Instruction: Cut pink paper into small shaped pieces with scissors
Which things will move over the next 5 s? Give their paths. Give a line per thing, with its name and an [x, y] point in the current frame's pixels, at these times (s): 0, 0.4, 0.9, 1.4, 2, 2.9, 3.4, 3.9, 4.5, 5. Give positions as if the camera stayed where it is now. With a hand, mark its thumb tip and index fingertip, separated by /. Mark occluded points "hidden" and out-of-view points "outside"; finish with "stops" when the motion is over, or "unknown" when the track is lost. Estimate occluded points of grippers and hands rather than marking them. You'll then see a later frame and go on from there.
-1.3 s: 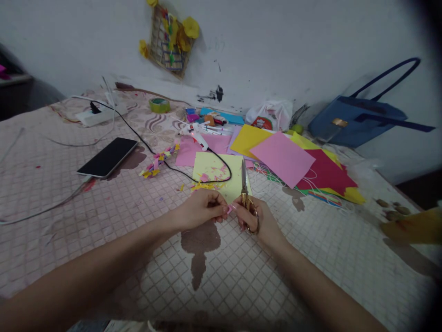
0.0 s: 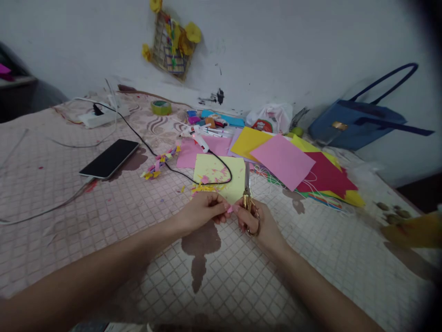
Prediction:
gold-handled scissors: [247, 198] [244, 201] [233, 209] [233, 210] [233, 211] [245, 198] [243, 198] [247, 199] [235, 209] [234, 211]
small pink paper piece: [231, 209] [224, 200] [218, 183] [219, 184] [219, 185] [227, 205] [232, 211] [230, 210] [219, 187] [219, 187]
left hand: [233, 206]/[230, 214] [226, 194]/[224, 199] [218, 185]/[219, 190] [219, 186]/[219, 190] [219, 186]/[219, 190] [227, 200]/[225, 206] [232, 210]/[233, 208] [232, 213]/[230, 210] [219, 188]/[219, 193] [220, 188]/[220, 193]
right hand: [234, 207]/[233, 214] [240, 202]/[233, 218] [226, 214]/[227, 227] [226, 214]/[229, 228] [227, 214]/[229, 228] [232, 209]/[231, 214] [235, 209]/[244, 221] [233, 211]/[234, 214] [229, 211]/[228, 226] [228, 216]/[230, 230]

